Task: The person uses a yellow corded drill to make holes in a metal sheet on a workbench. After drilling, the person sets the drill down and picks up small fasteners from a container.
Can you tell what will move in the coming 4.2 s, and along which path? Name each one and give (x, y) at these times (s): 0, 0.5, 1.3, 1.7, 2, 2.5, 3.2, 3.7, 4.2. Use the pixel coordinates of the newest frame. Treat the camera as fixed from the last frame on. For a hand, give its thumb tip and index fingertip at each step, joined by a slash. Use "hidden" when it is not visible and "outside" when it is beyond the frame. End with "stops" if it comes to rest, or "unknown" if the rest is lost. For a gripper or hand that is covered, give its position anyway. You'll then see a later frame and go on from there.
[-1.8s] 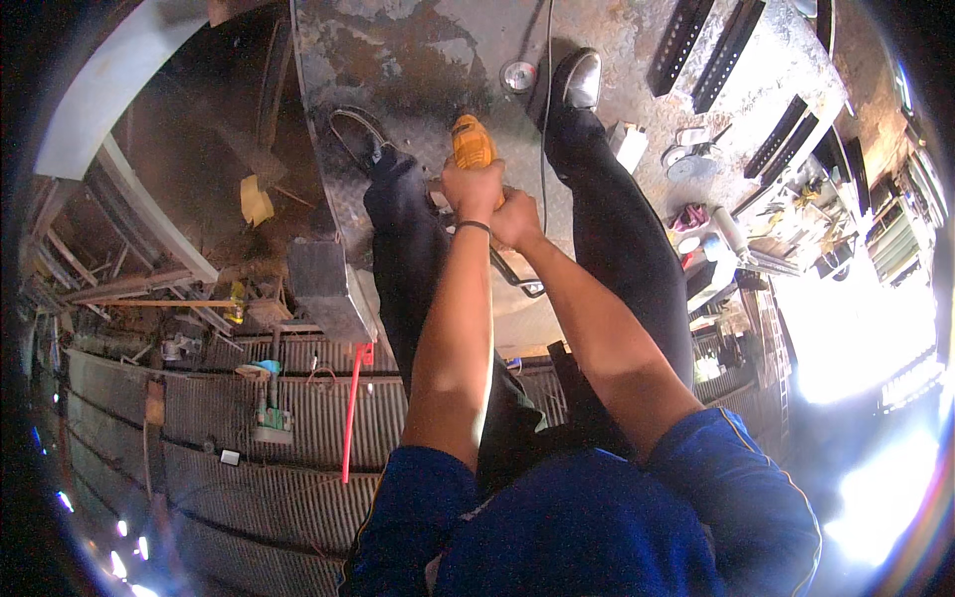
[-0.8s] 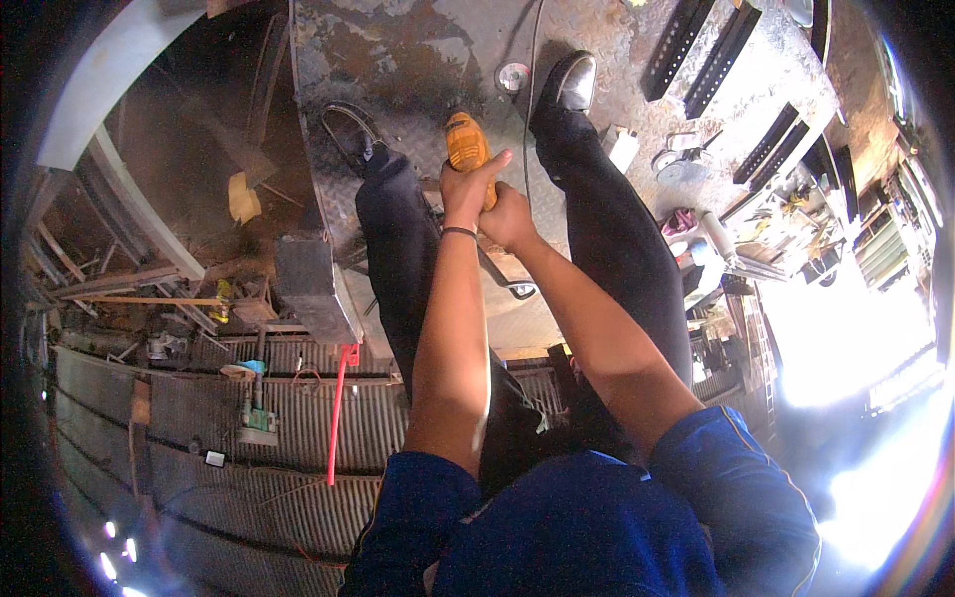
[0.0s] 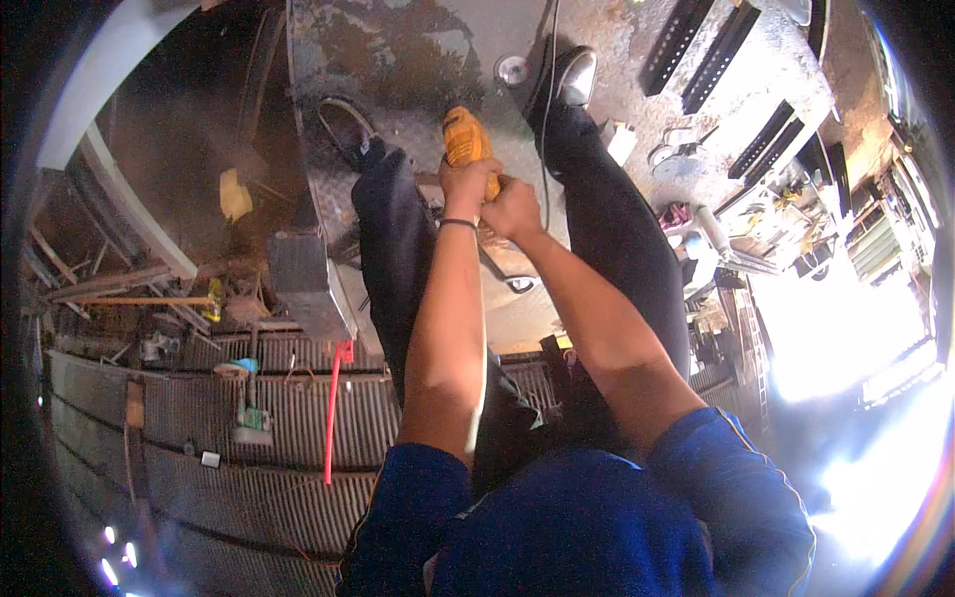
yellow corded drill: (466, 139) (468, 143) (465, 134) (457, 134) (461, 138) (491, 152) (463, 146) stops
left hand: (499, 164)/(473, 152) (484, 154)/(479, 145) (504, 149)/(492, 146) (483, 151)/(471, 148) (486, 159)/(470, 149) (522, 185)/(499, 167) (492, 177)/(482, 163) (490, 174)/(478, 160) (487, 155)/(471, 147)
right hand: (472, 200)/(491, 189) (491, 193)/(503, 158) (477, 191)/(481, 182) (459, 191)/(472, 179) (470, 203)/(472, 200) (474, 211)/(477, 205) (467, 213)/(485, 183) (469, 209)/(490, 178) (463, 206)/(485, 194)

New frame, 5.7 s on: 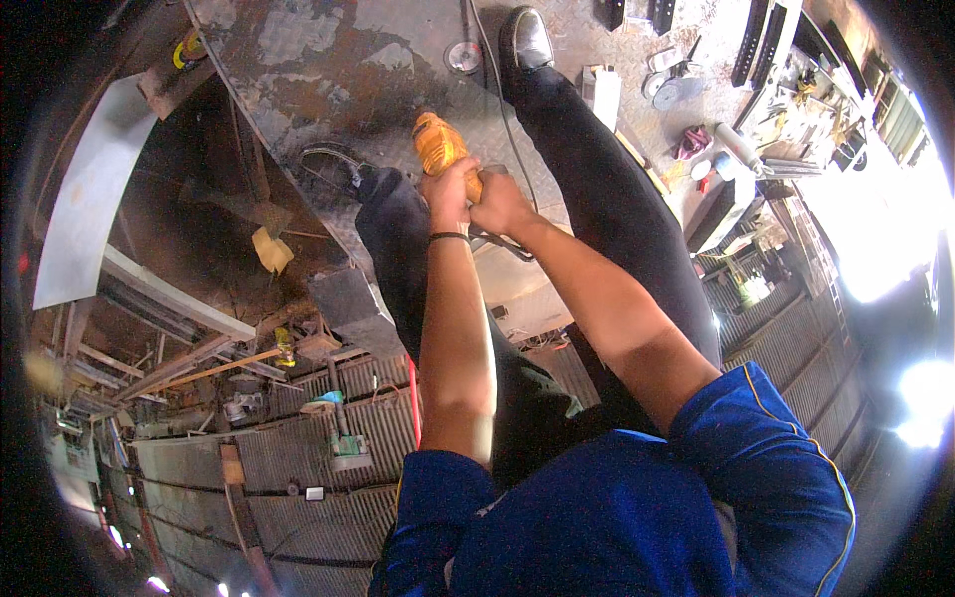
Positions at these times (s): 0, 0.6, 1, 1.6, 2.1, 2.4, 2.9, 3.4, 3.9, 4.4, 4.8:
yellow corded drill: (439, 145) (439, 145) (438, 147) (441, 143) (438, 138) (438, 137) (440, 132) (443, 159) (425, 138) (523, 55) (607, 27)
left hand: (475, 159)/(459, 155) (473, 160)/(463, 156) (471, 156)/(460, 153) (472, 157)/(461, 154) (473, 154)/(461, 154) (472, 153)/(462, 152) (477, 149)/(465, 149) (479, 177)/(465, 168) (476, 167)/(459, 146) (529, 119)/(493, 89) (365, 393)/(332, 374)
right hand: (467, 206)/(478, 185) (460, 208)/(475, 182) (464, 203)/(479, 179) (453, 206)/(471, 182) (453, 202)/(471, 184) (454, 198)/(472, 183) (458, 195)/(473, 179) (469, 228)/(484, 192) (494, 235)/(483, 169) (543, 142)/(566, 100) (606, 89)/(641, 65)

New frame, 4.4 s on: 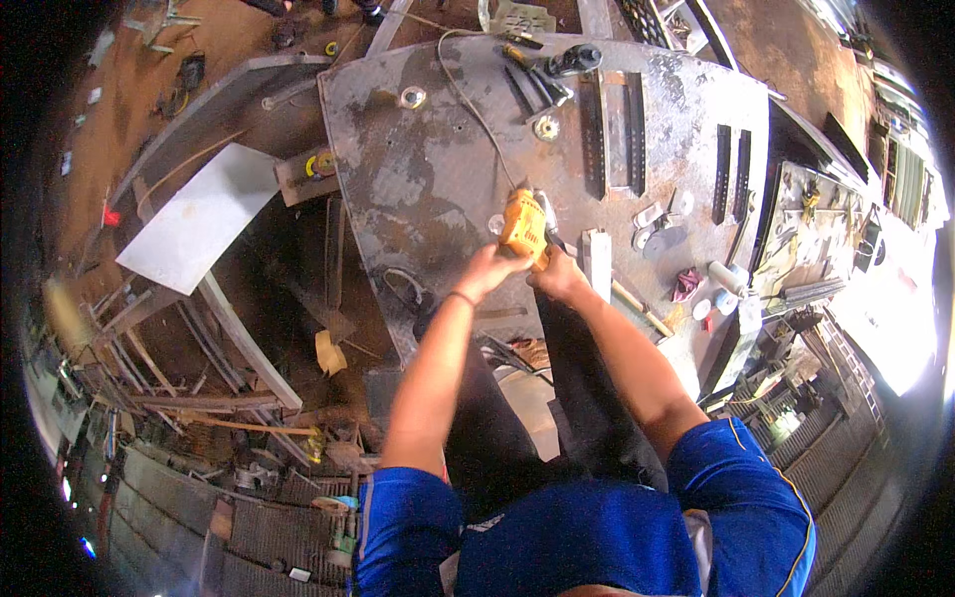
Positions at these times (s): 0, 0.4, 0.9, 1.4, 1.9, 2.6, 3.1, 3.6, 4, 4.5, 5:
yellow corded drill: (524, 225) (588, 198) (653, 234) (582, 249) (373, 350) (352, 376) (398, 337) (452, 296) (406, 326) (370, 344) (367, 341)
left hand: (521, 262)/(507, 245) (396, 413)/(377, 399) (400, 445)/(385, 438) (469, 327)/(455, 310) (413, 337)/(411, 325) (404, 356)/(399, 348) (439, 336)/(432, 333) (467, 298)/(461, 295) (433, 320)/(428, 314) (409, 331)/(408, 326) (413, 332)/(411, 328)
right hand: (533, 278)/(552, 253) (579, 246)/(606, 226) (619, 261)/(642, 266) (590, 310)/(601, 268) (462, 352)/(436, 317) (443, 371)/(419, 340) (469, 372)/(452, 327) (498, 335)/(495, 283) (474, 345)/(456, 306) (449, 354)/(430, 311) (450, 346)/(423, 309)

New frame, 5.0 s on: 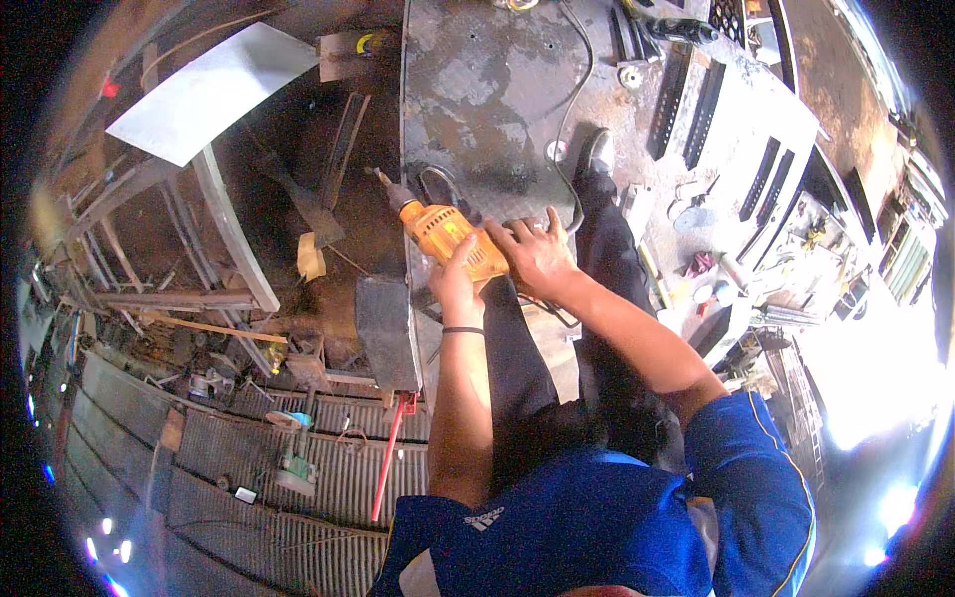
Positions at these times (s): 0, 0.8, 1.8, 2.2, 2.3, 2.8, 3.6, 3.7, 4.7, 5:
yellow corded drill: (446, 234) (505, 220) (491, 222) (674, 179) (707, 180) (724, 178) (710, 150) stops
left hand: (469, 239)/(461, 234) (521, 225)/(513, 227) (504, 231)/(496, 231) (463, 234)/(453, 238) (430, 259)/(422, 267) (419, 339)/(408, 347) (403, 362)/(395, 360) (382, 343)/(374, 340) (403, 259)/(416, 256) (580, 203)/(548, 210)
right hand: (510, 261)/(493, 213) (541, 272)/(546, 234) (527, 282)/(534, 240) (627, 211)/(633, 204) (662, 190)/(660, 192) (695, 157)/(695, 172) (610, 338)/(606, 333) (624, 321)/(610, 323) (616, 338)/(612, 333) (624, 373)/(618, 367)

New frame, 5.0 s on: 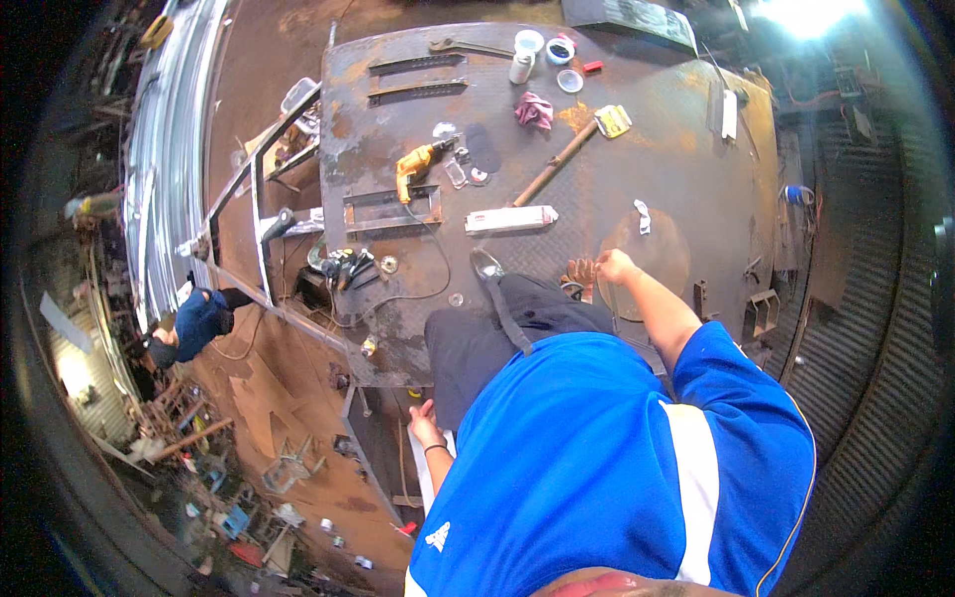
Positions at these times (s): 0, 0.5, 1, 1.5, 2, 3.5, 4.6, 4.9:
left hand: (414, 405)/(430, 400) (415, 324)/(424, 327) (404, 239)/(412, 248) (486, 42)/(486, 50) (580, 80)/(581, 84) (550, 65)/(556, 70) (557, 55)/(559, 59) (554, 60)/(560, 67)
right hand: (597, 269)/(598, 267) (703, 202)/(699, 200) (625, 61)/(626, 59) (586, 44)/(583, 45) (560, 62)/(554, 64) (551, 56)/(554, 56) (559, 47)/(561, 50) (551, 53)/(553, 54)

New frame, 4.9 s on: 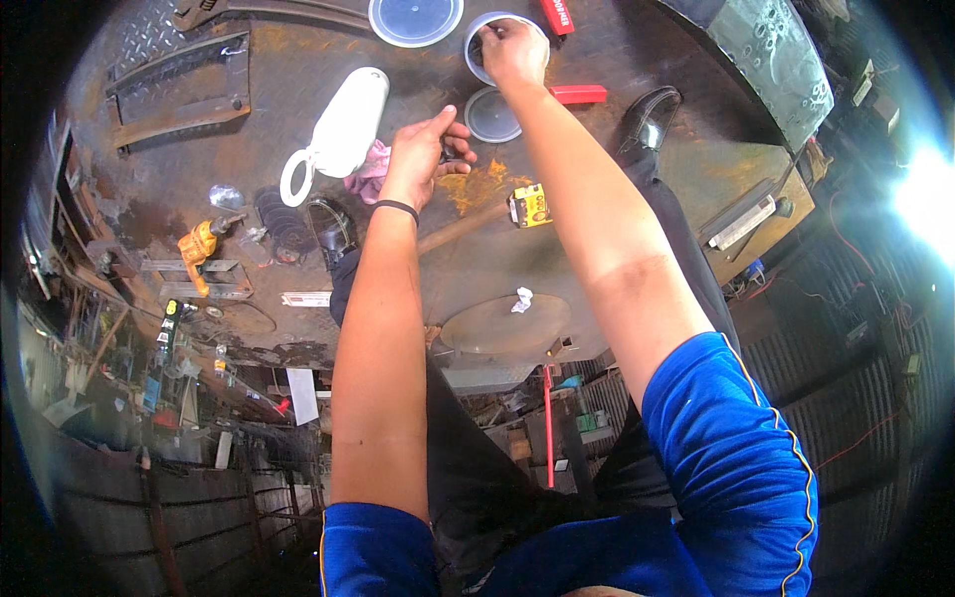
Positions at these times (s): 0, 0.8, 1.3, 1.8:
handful of small black fasteners: (446, 152) (443, 117) (452, 110) hidden
left hand: (454, 107)/(463, 131) (428, 88)/(456, 94) (431, 82)/(461, 89) (392, 415)/(410, 449)
right hand: (481, 32)/(491, 31) (503, 47)/(506, 47) (504, 48)/(513, 47) unknown

